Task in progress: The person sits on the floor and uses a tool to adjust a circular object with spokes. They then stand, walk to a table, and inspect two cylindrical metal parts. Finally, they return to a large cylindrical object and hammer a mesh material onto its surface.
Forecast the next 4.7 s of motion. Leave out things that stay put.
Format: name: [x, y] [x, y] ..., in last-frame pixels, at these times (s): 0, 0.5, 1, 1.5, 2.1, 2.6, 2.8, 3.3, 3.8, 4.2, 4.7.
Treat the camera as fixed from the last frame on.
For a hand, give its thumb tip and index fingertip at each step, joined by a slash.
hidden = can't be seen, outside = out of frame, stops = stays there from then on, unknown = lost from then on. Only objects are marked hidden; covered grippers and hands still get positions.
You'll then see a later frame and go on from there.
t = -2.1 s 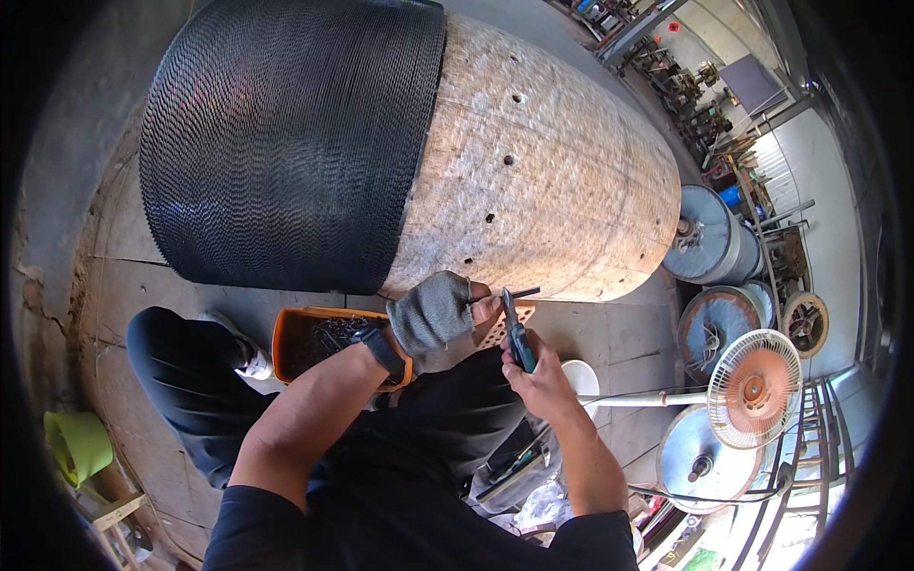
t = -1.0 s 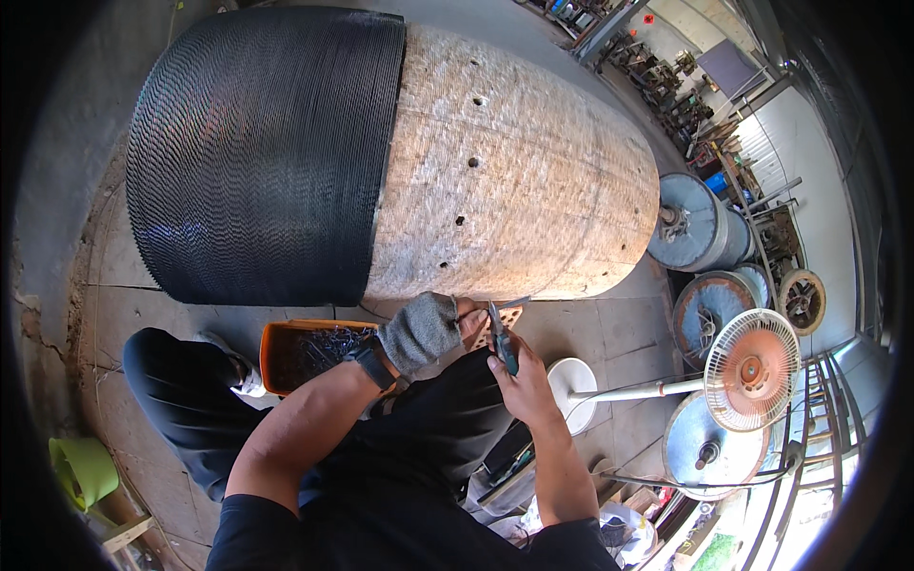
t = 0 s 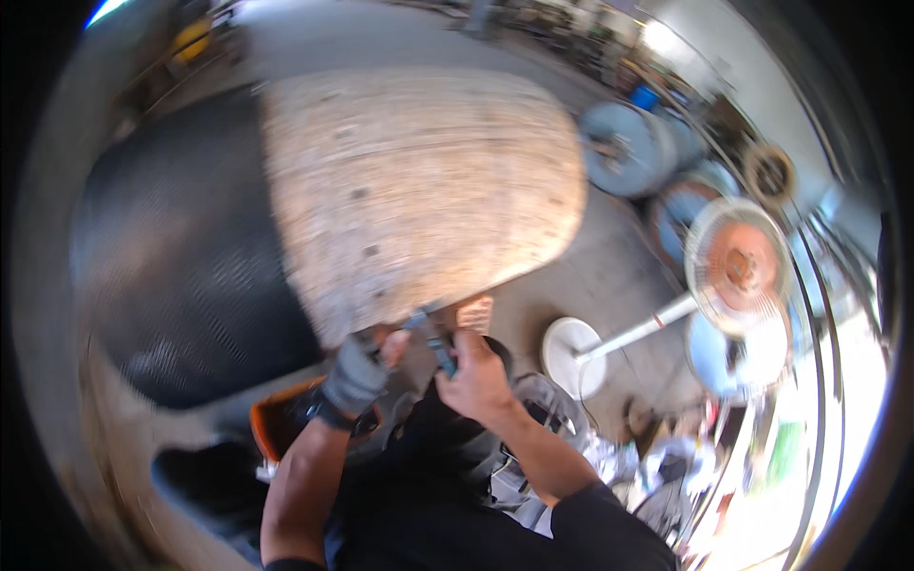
teal-handled pliers: [436, 343] [430, 380] [409, 363] [406, 345] [486, 340] [472, 392] [473, 389] [571, 439] [560, 442] hidden hidden
small dark cup: hidden hidden [497, 381] [497, 381] [497, 381] [497, 381] [497, 381] [497, 381] [492, 378] [489, 377] [502, 340]
black serrated wire strip: [406, 335] [397, 342] [380, 336] [380, 315] [373, 341] hidden hidden hidden hidden hidden hidden
short wire offcut: hidden hidden hidden [399, 297] [494, 305] hidden hidden hidden hidden hidden hidden
left hand: [404, 331]/[403, 338] [397, 346]/[396, 347] [383, 345]/[382, 346] [377, 328]/[381, 326] [353, 301]/[364, 309] [338, 298]/[349, 309] [337, 301]/[348, 310] [327, 308]/[331, 305] [316, 306]/[323, 310] [316, 311]/[321, 322] [297, 314]/[293, 316]
right hand: [443, 369]/[448, 342] [435, 411]/[411, 383] [421, 406]/[406, 388] [406, 379]/[418, 336] [471, 359]/[489, 331] [465, 396]/[465, 393] [462, 399]/[459, 394] [560, 449]/[575, 448] [486, 389]/[483, 364] [494, 397]/[496, 371] [500, 358]/[510, 342]

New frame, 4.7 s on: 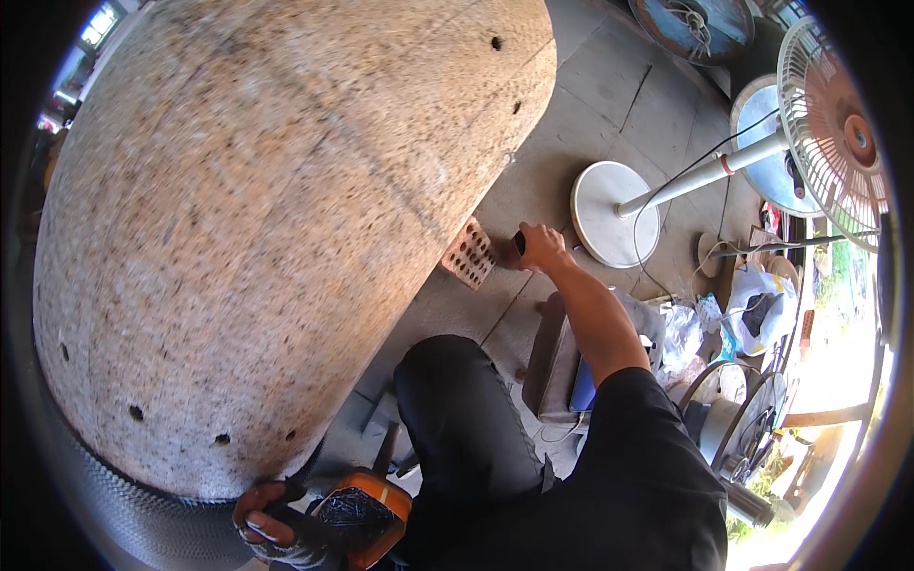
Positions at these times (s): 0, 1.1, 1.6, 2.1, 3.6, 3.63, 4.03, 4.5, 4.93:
white pedestal fan with orange blades: [848, 140] [848, 140] [848, 140] [848, 137] [831, 126] stops
black serrated wire strip: hidden hidden hidden hidden hidden hidden [354, 501] [309, 474] [266, 468]
right hand: [525, 265]/[528, 236] [574, 261]/[574, 263] [557, 244]/[557, 241] [728, 149]/[740, 159] [687, 234]/[706, 225] [657, 256]/[677, 242] [370, 489]/[335, 486] [329, 465]/[304, 459] [304, 471]/[267, 480]

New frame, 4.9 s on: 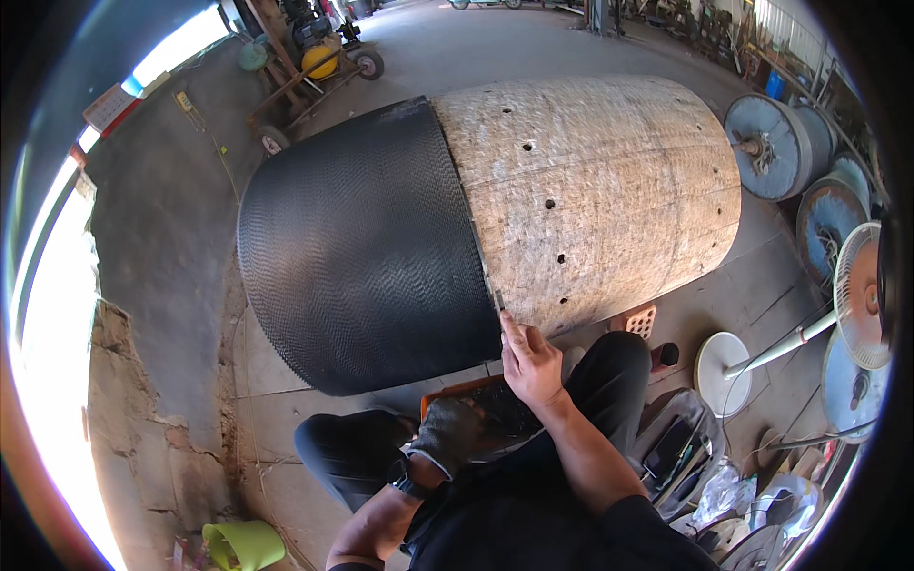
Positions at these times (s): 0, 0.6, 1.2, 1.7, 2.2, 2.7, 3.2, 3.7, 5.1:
black serrated wire strip: [501, 310] [496, 310] [487, 306] [482, 296] [478, 295] [477, 292] [475, 293] [485, 286] [509, 318]
small metal nail: hidden hidden hidden [446, 321] [456, 300] [467, 278] [481, 274] [485, 272] hidden
left hand: [479, 427]/[473, 421] [480, 428]/[471, 425] [445, 378]/[452, 366] [434, 330]/[442, 321] [450, 304]/[460, 288] [459, 280]/[466, 255] [465, 280]/[464, 237] [468, 276]/[475, 234] [478, 272]/[481, 219]
right hand: [509, 338]/[506, 310] [513, 343]/[510, 319] [498, 346]/[498, 315] [490, 339]/[494, 302] [481, 339]/[491, 301] [483, 334]/[490, 300] [484, 334]/[491, 301] [483, 331]/[491, 299] [683, 475]/[687, 480]

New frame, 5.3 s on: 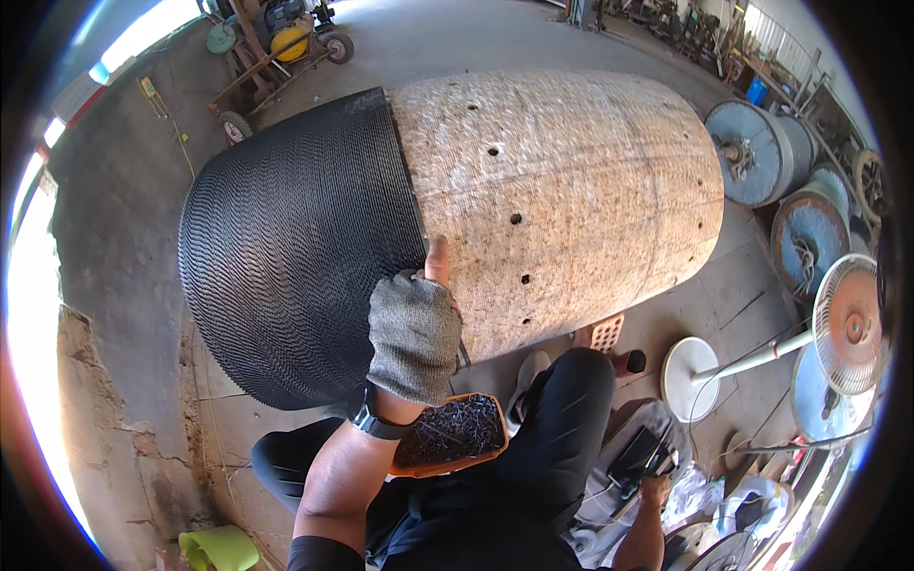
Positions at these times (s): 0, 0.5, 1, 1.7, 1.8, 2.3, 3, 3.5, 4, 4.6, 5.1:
steel hammer: [664, 465] [691, 380] [503, 310] [499, 313] [507, 317] [512, 322] [508, 319] [505, 317] [565, 350] [525, 321] [497, 301]
black serrated wire strip: [463, 351] [463, 354] hidden hidden hidden hidden [459, 300] stops
left hand: [432, 297]/[432, 243] [437, 295]/[431, 238] [445, 294]/[431, 240] [451, 298]/[422, 233] [451, 298]/[424, 234] [447, 292]/[422, 231] [454, 322]/[418, 294] stops
right hand: [649, 476]/[655, 480] [665, 399]/[666, 396] [512, 346]/[522, 317] [507, 344]/[518, 319] [506, 345]/[518, 319] [507, 347]/[517, 323] [505, 348]/[517, 327] [504, 346]/[516, 335] [527, 367]/[525, 364] [508, 352]/[515, 345] [499, 329]/[497, 344]

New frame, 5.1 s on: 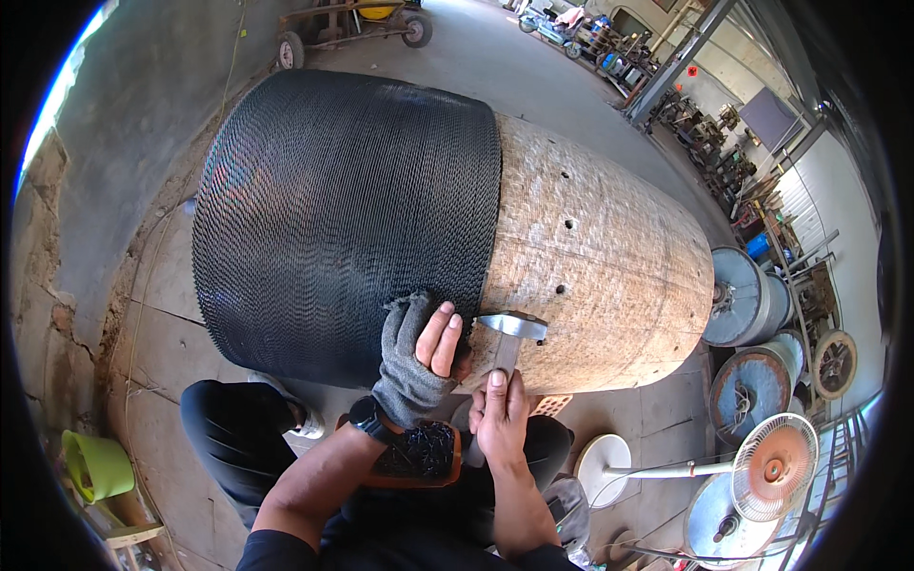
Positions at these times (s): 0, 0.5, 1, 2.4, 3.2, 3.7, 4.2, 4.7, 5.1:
steel hammer: [507, 350] [586, 427] [511, 362] [491, 364] [474, 369] [502, 378] [492, 376] [486, 375] [496, 377]
black serrated wire strip: [473, 328] [475, 330] [470, 328] [460, 373] [460, 373] [460, 373] [460, 373] [460, 373] [460, 363]
left hand: [469, 353]/[457, 318] [467, 353]/[460, 318] [465, 351]/[461, 318] [398, 467]/[395, 455] [391, 465]/[389, 463] [420, 401]/[433, 394] [452, 346]/[485, 313] [454, 349]/[489, 293] [461, 349]/[480, 288]
right hand: [502, 375]/[489, 386] [539, 428]/[534, 408] [496, 388]/[504, 387] [483, 388]/[468, 399] [473, 394]/[458, 406] [493, 410]/[497, 398] [480, 413]/[490, 409] [481, 415]/[490, 405] [489, 414]/[501, 404]

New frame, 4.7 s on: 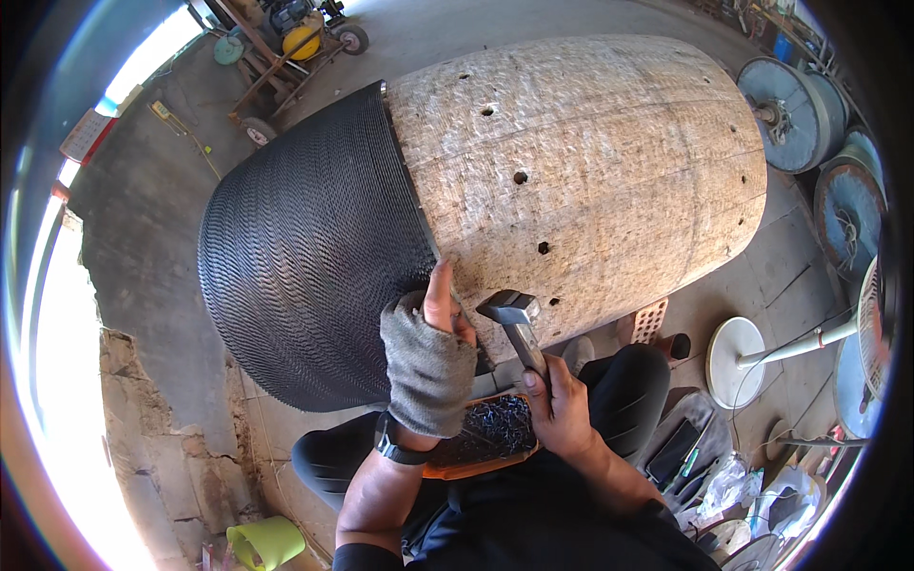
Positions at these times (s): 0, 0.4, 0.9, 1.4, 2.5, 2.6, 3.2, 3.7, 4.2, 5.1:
steel hammer: [518, 331] [524, 330] [549, 330] [534, 315] [570, 333] [526, 324] [535, 323] [575, 359] [538, 321] [548, 389]
black serrated wire strip: [480, 350] [475, 336] [470, 319] [473, 311] [485, 305] [481, 303] [489, 304] [493, 298] [485, 301] [483, 341]
left hand: [457, 323]/[442, 258] [471, 318]/[438, 256] [476, 325]/[431, 299] [476, 330]/[436, 302] [478, 327]/[440, 303] [476, 327]/[439, 303] [480, 333]/[442, 304] [481, 329]/[443, 304] [469, 330]/[429, 306] [470, 432]/[469, 430]
right hand: [528, 376]/[537, 360] [531, 373]/[542, 358] [554, 372]/[553, 358] [547, 361]/[546, 355] [537, 367]/[547, 359] [534, 373]/[544, 365] [534, 363]/[544, 361] [548, 398]/[554, 390] [537, 359]/[548, 362] [531, 424]/[542, 421]

